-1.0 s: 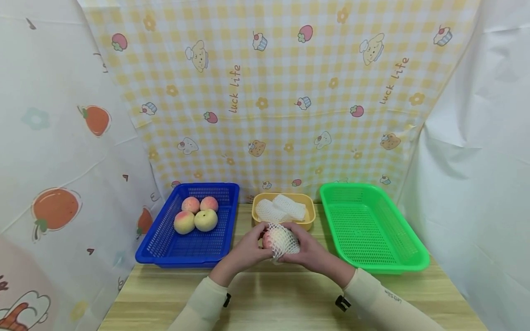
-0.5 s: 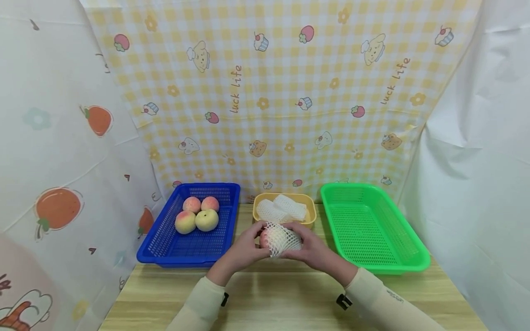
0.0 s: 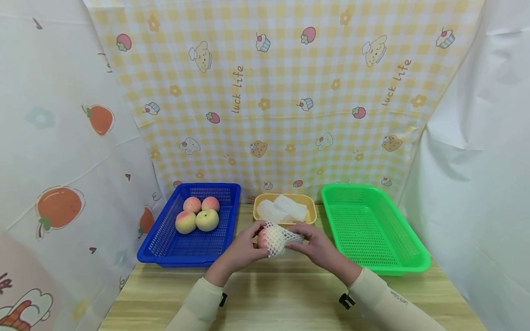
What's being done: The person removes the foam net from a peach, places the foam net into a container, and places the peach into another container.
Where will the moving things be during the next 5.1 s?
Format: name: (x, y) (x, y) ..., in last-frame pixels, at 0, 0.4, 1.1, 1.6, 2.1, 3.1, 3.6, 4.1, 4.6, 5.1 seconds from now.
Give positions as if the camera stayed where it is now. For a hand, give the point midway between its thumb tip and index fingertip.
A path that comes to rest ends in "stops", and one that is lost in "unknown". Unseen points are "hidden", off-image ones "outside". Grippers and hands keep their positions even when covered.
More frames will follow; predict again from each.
pink and yellow peach: (271, 239) (267, 237) (259, 231) (259, 231) (258, 231) (256, 231) stops
white foam net sleeve: (280, 239) (278, 236) (287, 227) (292, 193) (283, 190) (280, 208) (274, 212) stops
left hand: (269, 241) (266, 237) (259, 229) (260, 229) (258, 229) (257, 229) (255, 229) stops
right hand: (280, 242) (285, 241) (298, 225) (302, 194) (292, 190) (283, 216) (279, 216) unknown

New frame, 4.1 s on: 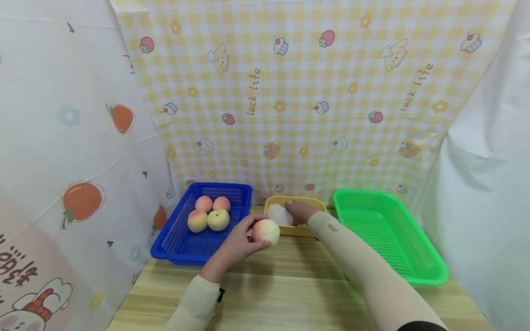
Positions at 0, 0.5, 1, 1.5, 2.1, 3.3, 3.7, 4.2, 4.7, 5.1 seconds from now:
pink and yellow peach: (266, 233) (265, 232) (264, 232) (263, 231) (263, 231) (240, 226) (211, 221) (195, 227) (191, 231) (190, 236)
white foam net sleeve: (286, 214) (285, 215) (288, 214) (298, 214) stops
left hand: (266, 231) (266, 230) (265, 230) (264, 229) (264, 229) (243, 224) (215, 219) (200, 224) (190, 227) (190, 236)

